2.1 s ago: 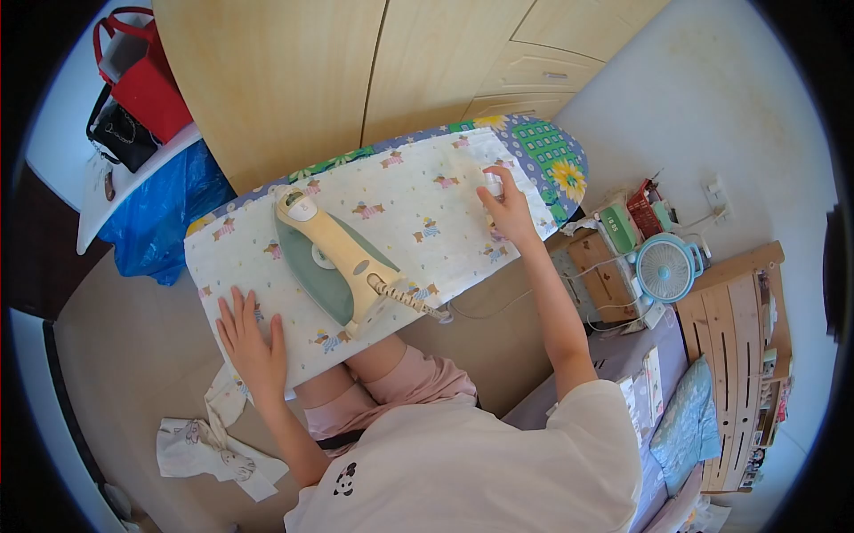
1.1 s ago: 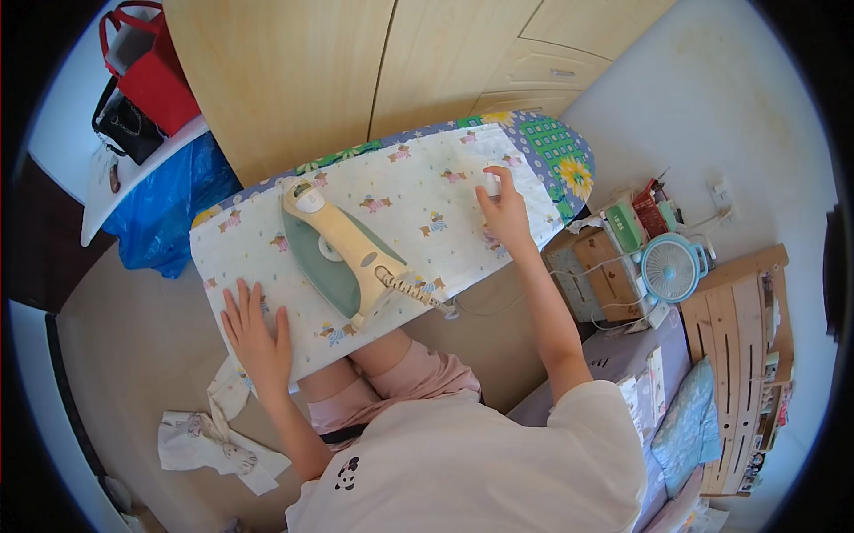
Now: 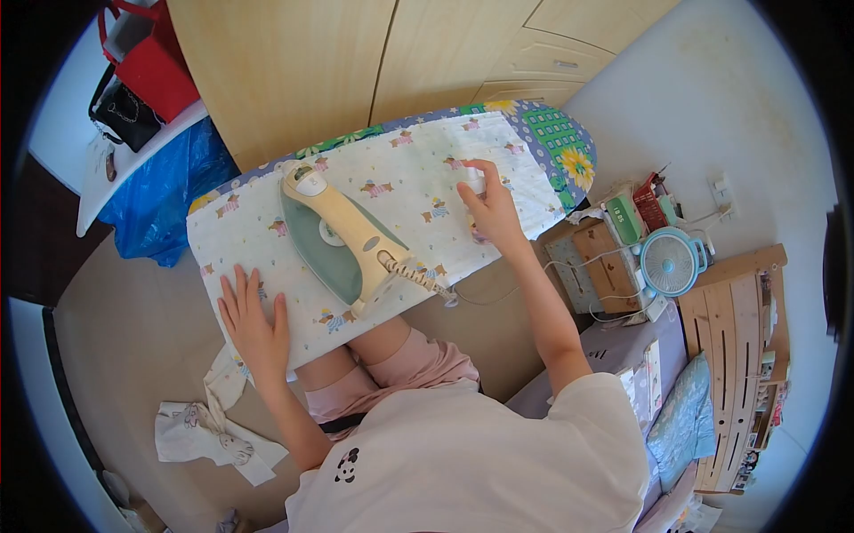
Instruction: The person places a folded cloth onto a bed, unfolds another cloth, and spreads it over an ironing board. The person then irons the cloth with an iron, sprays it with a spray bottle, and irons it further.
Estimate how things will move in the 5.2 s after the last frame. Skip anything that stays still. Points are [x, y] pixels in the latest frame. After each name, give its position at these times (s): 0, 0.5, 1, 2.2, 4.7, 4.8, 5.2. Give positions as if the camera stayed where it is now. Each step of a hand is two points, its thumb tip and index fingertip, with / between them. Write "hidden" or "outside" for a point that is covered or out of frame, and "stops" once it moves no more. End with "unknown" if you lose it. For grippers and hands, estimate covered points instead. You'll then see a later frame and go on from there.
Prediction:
small spray bottle with white top: [476, 201] [457, 204] [501, 183] [512, 269] [554, 210] [564, 199] [574, 149]
right hand: [460, 189]/[468, 168] [443, 204]/[449, 179] [489, 180]/[499, 159] [503, 261]/[513, 243] [542, 198]/[549, 181] [554, 188]/[564, 171] [568, 141]/[608, 134]

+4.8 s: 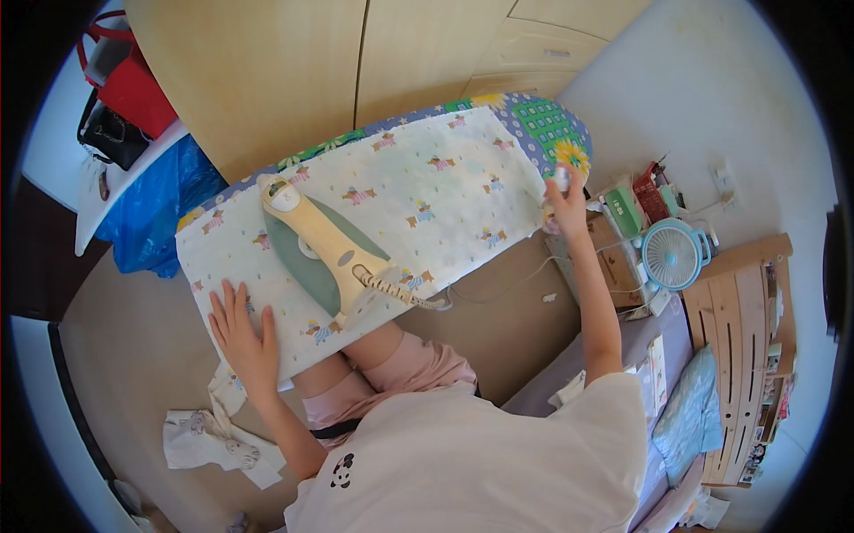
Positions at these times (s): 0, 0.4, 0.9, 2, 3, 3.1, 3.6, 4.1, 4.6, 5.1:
small spray bottle with white top: [556, 196] [566, 142] stops
cream and green iron: [324, 249] [324, 249] [324, 249] [390, 211] [432, 190] [433, 187] [431, 189] [435, 187] [482, 159] [414, 190]
right hand: [545, 185]/[556, 165] [560, 134]/[602, 125] [566, 133]/[608, 137] [374, 196]/[379, 139] [418, 173]/[423, 127] [414, 165]/[424, 121] [414, 159]/[425, 123] [416, 156]/[426, 122] [467, 129]/[473, 107] [387, 157]/[396, 133]

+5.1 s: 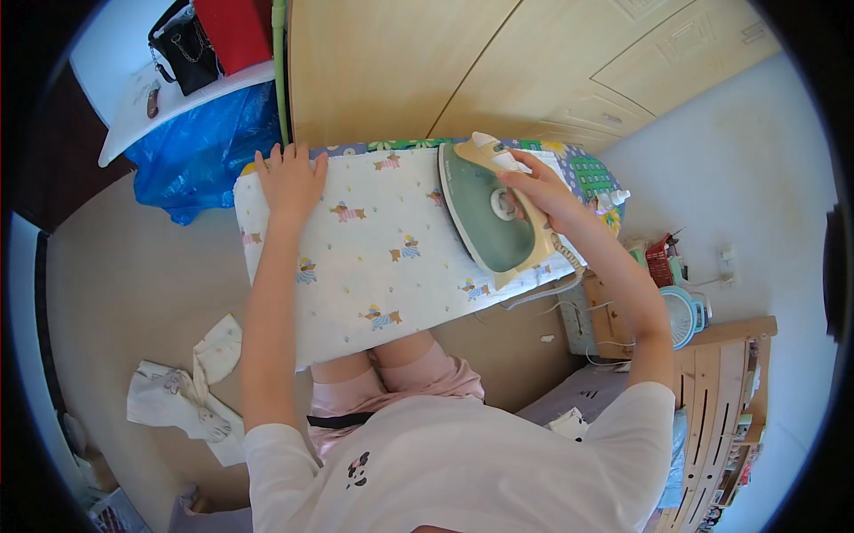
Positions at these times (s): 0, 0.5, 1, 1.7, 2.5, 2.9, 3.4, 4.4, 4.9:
left hand: [320, 158]/[301, 146] [319, 158]/[302, 148] [320, 156]/[302, 152] [321, 157]/[303, 152] [325, 155]/[313, 135] [328, 159]/[316, 143] [326, 157]/[315, 142] [329, 156]/[317, 149] [337, 156]/[334, 141]
right hand: [498, 175]/[498, 155] [480, 182]/[479, 171] [484, 179]/[487, 180] [495, 175]/[498, 173] [496, 176]/[496, 173] [498, 176]/[496, 171] [498, 173]/[497, 168] [499, 177]/[499, 171] [500, 180]/[498, 176]

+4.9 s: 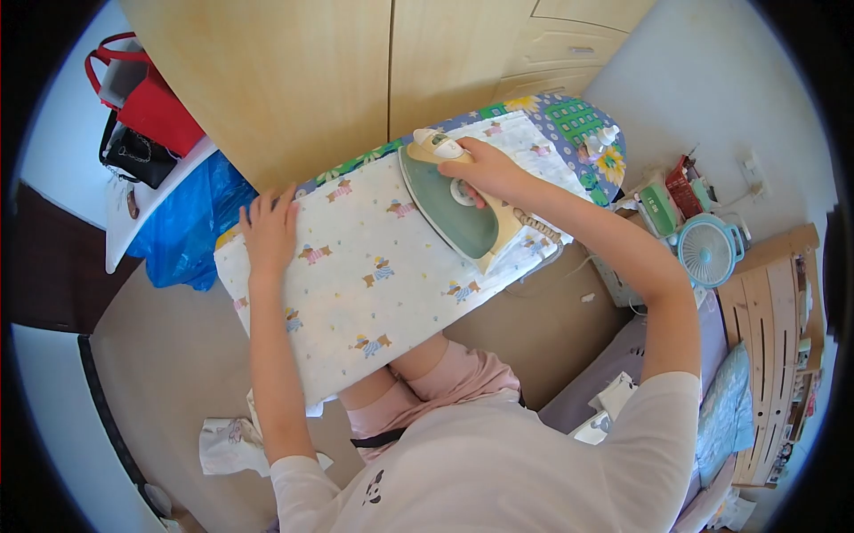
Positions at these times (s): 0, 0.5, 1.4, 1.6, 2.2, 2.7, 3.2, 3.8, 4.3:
cream and green iron: [459, 200] [460, 198] [459, 198] [460, 199] [461, 198] [461, 197] [461, 198] [470, 193] [507, 172]
left hand: [287, 203]/[281, 190] [302, 209]/[294, 186] stops
right hand: [442, 172]/[447, 164] [440, 170]/[445, 163] [438, 168]/[445, 164] [439, 168]/[446, 163] [438, 170]/[444, 163] [438, 171]/[444, 165] [438, 171]/[444, 166] [450, 167]/[457, 163] [492, 142]/[499, 145]

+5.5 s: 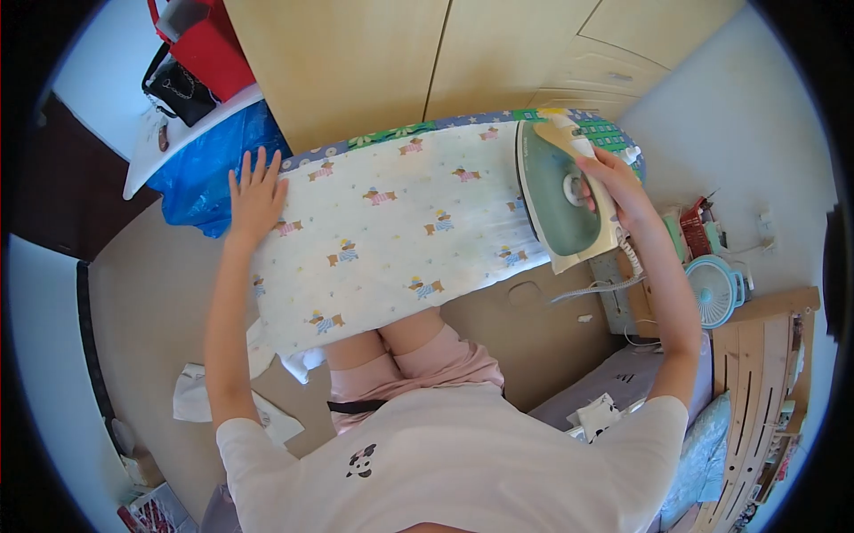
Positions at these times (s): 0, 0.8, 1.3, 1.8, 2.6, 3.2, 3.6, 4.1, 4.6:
cream and green iron: [566, 191] [420, 193] stops
left hand: [281, 182]/[275, 151] [327, 335]/[339, 303] outside outside/[340, 526] outside outside outside [299, 490]/[316, 488] [316, 276]/[293, 246]
right hand: [577, 157]/[572, 157] [397, 154]/[410, 136] [598, 258]/[606, 249] [595, 270]/[592, 263] [517, 194]/[504, 191] [545, 212]/[533, 208] [537, 216]/[526, 210] [551, 225]/[544, 218] [580, 225]/[580, 215]

